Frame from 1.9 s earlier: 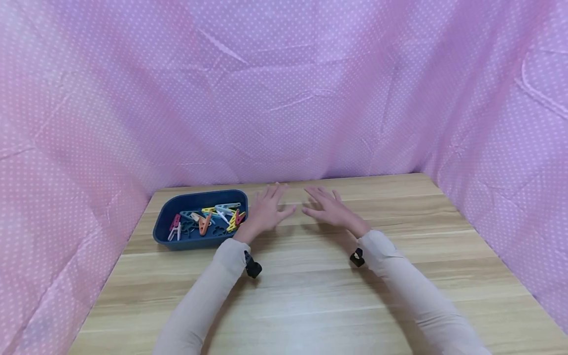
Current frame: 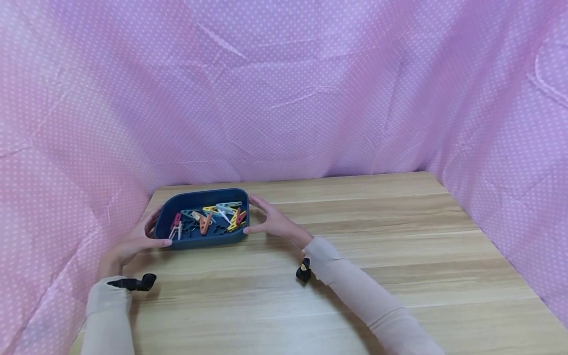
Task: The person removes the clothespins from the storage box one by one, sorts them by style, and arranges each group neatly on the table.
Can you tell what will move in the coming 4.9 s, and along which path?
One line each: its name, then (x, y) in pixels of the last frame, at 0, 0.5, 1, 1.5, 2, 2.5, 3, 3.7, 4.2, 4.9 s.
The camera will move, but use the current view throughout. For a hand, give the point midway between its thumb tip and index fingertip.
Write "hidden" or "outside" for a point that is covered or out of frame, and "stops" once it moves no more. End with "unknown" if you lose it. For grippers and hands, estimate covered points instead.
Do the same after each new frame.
dark blue storage box: (203, 218) (215, 214) (245, 206) (268, 202) (273, 202) stops
light blue clothespin: (228, 205) (239, 202) (264, 195) (284, 191) stops
orange clothespin: (205, 225) (217, 221) (244, 212) (267, 207) (271, 208) stops
white clothespin: (225, 213) (235, 210) (261, 202) (282, 198) (287, 198) stops
left hand: (159, 224) (175, 220) (208, 209) (233, 204) (239, 204) stops
right hand: (242, 213) (254, 211) (282, 203) (305, 199) (311, 200) (312, 200) (313, 201) (293, 189) (287, 193) (287, 196)

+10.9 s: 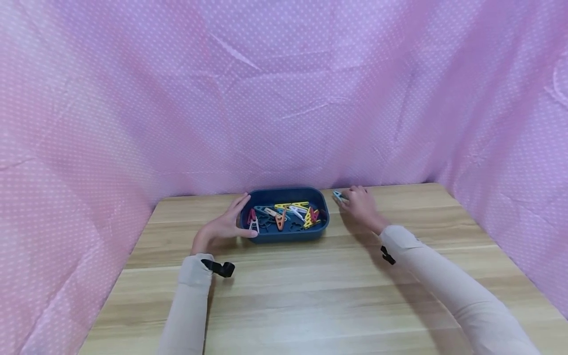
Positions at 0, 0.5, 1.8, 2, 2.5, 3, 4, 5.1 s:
right hand: (340, 200) (339, 202) (337, 203) (337, 202) (336, 201) (337, 198) (294, 204) (278, 216)

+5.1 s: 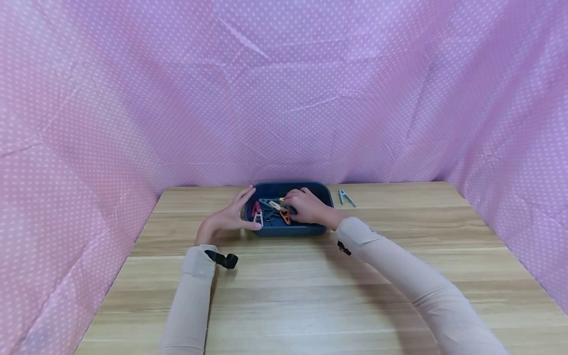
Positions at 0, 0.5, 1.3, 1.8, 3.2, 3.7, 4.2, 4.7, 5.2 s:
orange clothespin: (286, 216) (287, 221) (287, 221) (285, 220) (290, 212) (299, 203) (306, 199) (326, 191) (346, 186)
right hand: (283, 213) (289, 216) (284, 217) (284, 218) (295, 213) (299, 206) (310, 202) (332, 195) (351, 192)

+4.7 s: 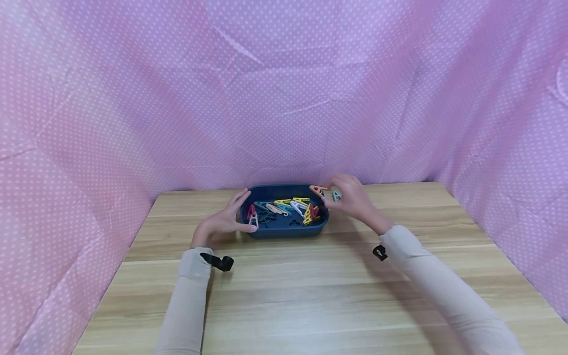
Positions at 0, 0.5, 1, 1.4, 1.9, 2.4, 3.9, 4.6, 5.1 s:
orange clothespin: (319, 191) (339, 187) (351, 188) (350, 192) (350, 196) stops
right hand: (325, 195) (343, 192) (354, 194) (355, 197) (353, 201) (353, 200) (350, 198) (332, 189) (304, 199)

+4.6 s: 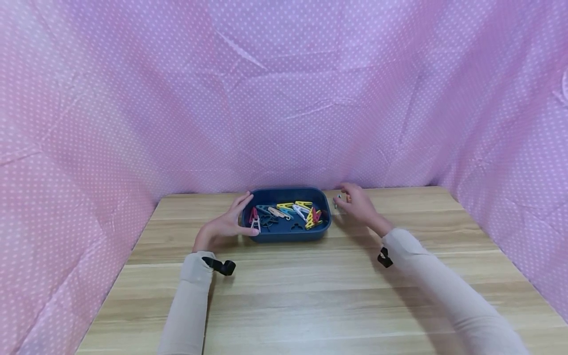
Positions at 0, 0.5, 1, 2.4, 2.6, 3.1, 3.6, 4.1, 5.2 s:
right hand: (335, 193) (306, 203) (299, 211) (300, 216) (301, 217) (303, 218) (302, 215) (301, 214) (299, 207)

